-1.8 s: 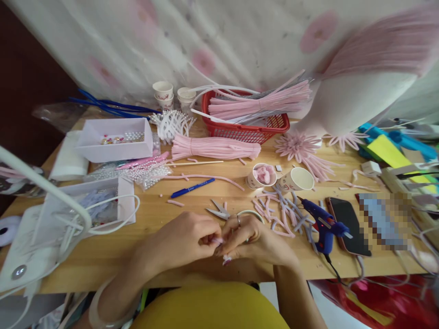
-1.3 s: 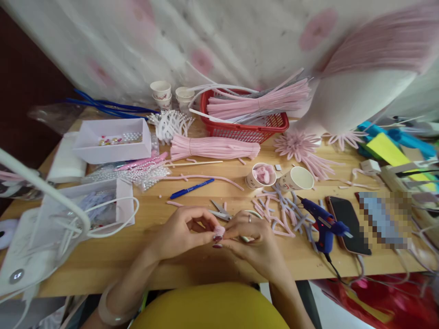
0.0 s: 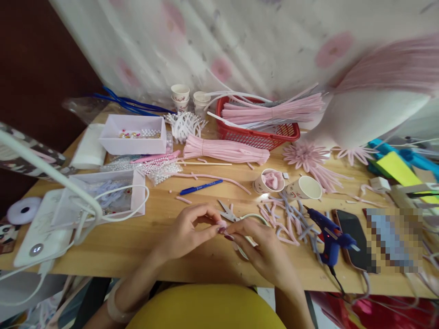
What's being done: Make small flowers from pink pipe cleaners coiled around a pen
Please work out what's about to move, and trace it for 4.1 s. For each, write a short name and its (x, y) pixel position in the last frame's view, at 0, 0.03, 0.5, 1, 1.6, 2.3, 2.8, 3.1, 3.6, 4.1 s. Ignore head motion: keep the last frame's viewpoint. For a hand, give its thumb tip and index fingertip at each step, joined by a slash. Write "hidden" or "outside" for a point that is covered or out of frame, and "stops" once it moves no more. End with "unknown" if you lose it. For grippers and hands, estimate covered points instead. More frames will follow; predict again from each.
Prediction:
small pink pipe cleaner flower: (223, 226) (223, 226) (229, 229) (231, 231) (225, 232) (228, 231) (231, 231) (234, 225) (239, 222) (234, 222)
left hand: (223, 225)/(222, 227) (223, 225)/(223, 226) (229, 224)/(230, 225) (235, 225)/(233, 228) (228, 227)/(226, 231) (227, 222)/(223, 233) (230, 227)/(225, 236) (237, 224)/(234, 237) (243, 229)/(231, 237) (244, 219)/(234, 225)
right hand: (231, 233)/(226, 235) (232, 233)/(226, 235) (228, 235)/(234, 239) (229, 234)/(239, 238) (219, 230)/(231, 239) (231, 220)/(234, 235) (239, 213)/(240, 230) (236, 214)/(234, 241) (242, 213)/(230, 237) (244, 220)/(234, 248)

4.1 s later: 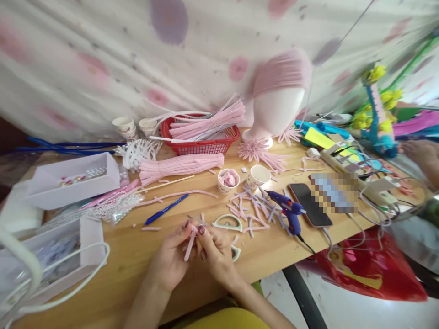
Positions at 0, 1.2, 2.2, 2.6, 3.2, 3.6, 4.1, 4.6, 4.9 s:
small pink pipe cleaner flower: (193, 232) (192, 227) (177, 222) (183, 230) (184, 231) (189, 231) (177, 233) (188, 241) (193, 242)
left hand: (198, 226)/(196, 235) (192, 219)/(191, 231) (175, 217)/(174, 225) (183, 220)/(182, 233) (185, 221)/(185, 233) (187, 225)/(187, 228) (178, 236)/(172, 238) (186, 244)/(181, 242) (191, 244)/(187, 243)
right hand: (201, 226)/(203, 257) (194, 226)/(192, 238) (183, 239)/(187, 218) (182, 232)/(184, 221) (194, 233)/(194, 245) (194, 230)/(190, 239) (268, 227)/(263, 227) (340, 210)/(368, 207) unknown

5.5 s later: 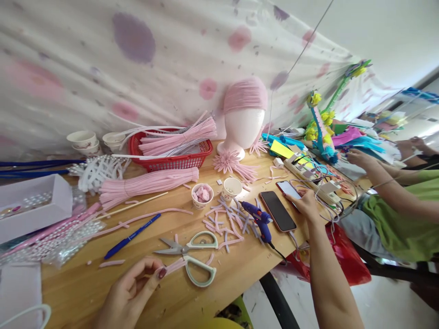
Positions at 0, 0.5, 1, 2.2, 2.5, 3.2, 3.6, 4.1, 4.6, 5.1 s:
small pink pipe cleaner flower: (169, 269) (166, 269) (155, 271) (148, 275) (144, 267) (154, 258) (155, 254) (155, 258) (156, 255) (157, 253)
left hand: (166, 269)/(163, 275) (160, 262)/(160, 277) (152, 265)/(153, 277) (136, 274)/(146, 279) (140, 263)/(146, 273) (139, 267)/(156, 262) (148, 261)/(150, 264) (144, 264)/(152, 265) (145, 262)/(153, 263) (148, 264)/(155, 264)

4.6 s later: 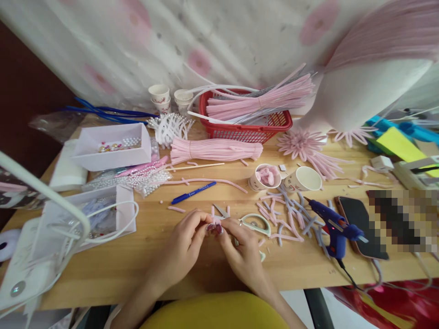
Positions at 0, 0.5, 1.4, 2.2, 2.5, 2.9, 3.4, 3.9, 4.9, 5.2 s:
small pink pipe cleaner flower: (216, 222) (216, 220) (219, 224) (221, 231) (219, 225) (212, 220) (223, 216) (221, 217) (225, 227) (224, 226)
left hand: (206, 224)/(212, 228) (208, 226)/(213, 229) (213, 235)/(217, 233) (217, 235)/(217, 247) (215, 221)/(216, 231) (206, 213)/(209, 223) (220, 221)/(218, 222) (214, 223)/(219, 219) (221, 230)/(220, 243) (220, 230)/(222, 237)
right hand: (219, 229)/(210, 231) (221, 230)/(213, 229) (221, 222)/(221, 240) (224, 227)/(216, 233) (226, 227)/(212, 218) (217, 228)/(206, 217) (225, 224)/(224, 212) (223, 222)/(217, 214) (229, 226)/(223, 231) (226, 222)/(223, 234)

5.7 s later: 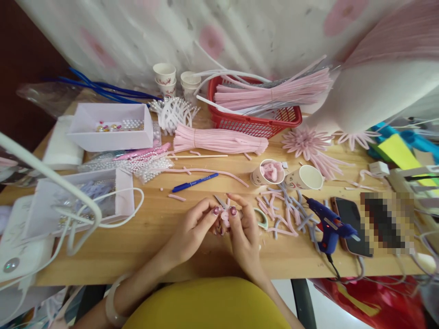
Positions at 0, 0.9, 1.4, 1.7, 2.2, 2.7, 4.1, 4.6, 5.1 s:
left hand: (222, 209)/(222, 221) (221, 209)/(220, 223) (218, 207)/(215, 218) (216, 203)/(214, 214) (212, 216)/(220, 212) (208, 219)/(215, 211) (218, 227)/(215, 229) (219, 220)/(220, 232) (220, 212)/(215, 228)
right hand: (232, 209)/(229, 196) (224, 221)/(219, 206) (220, 221)/(220, 215) (221, 220)/(220, 214) (219, 217)/(214, 202) (215, 224)/(205, 208) (225, 211)/(224, 219) (228, 212)/(224, 221) (222, 225)/(218, 209)

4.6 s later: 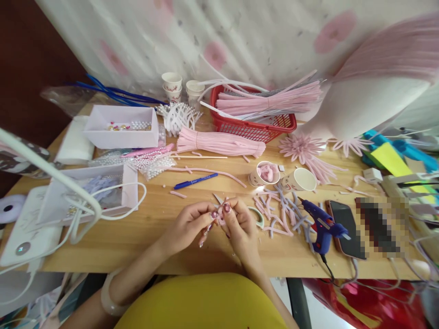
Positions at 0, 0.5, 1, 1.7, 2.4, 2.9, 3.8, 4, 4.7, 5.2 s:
small pink pipe cleaner flower: (221, 214) (220, 210) (217, 214) (221, 204) (223, 211) (220, 211) (218, 208) (220, 207) (227, 210) (224, 208)
left hand: (217, 214)/(218, 226) (218, 206)/(214, 222) (220, 204)/(214, 222) (217, 199)/(213, 215) (222, 208)/(218, 226) (219, 208)/(214, 223) (219, 205)/(216, 217) (220, 203)/(215, 214) (226, 208)/(224, 216) (216, 213)/(219, 211)
right hand: (225, 206)/(222, 215) (220, 217)/(217, 203) (223, 219)/(218, 195) (222, 211)/(225, 195) (225, 207)/(218, 205) (222, 210)/(219, 199) (222, 204)/(220, 211) (223, 204)/(221, 211) (230, 203)/(229, 210) (226, 203)/(225, 210)

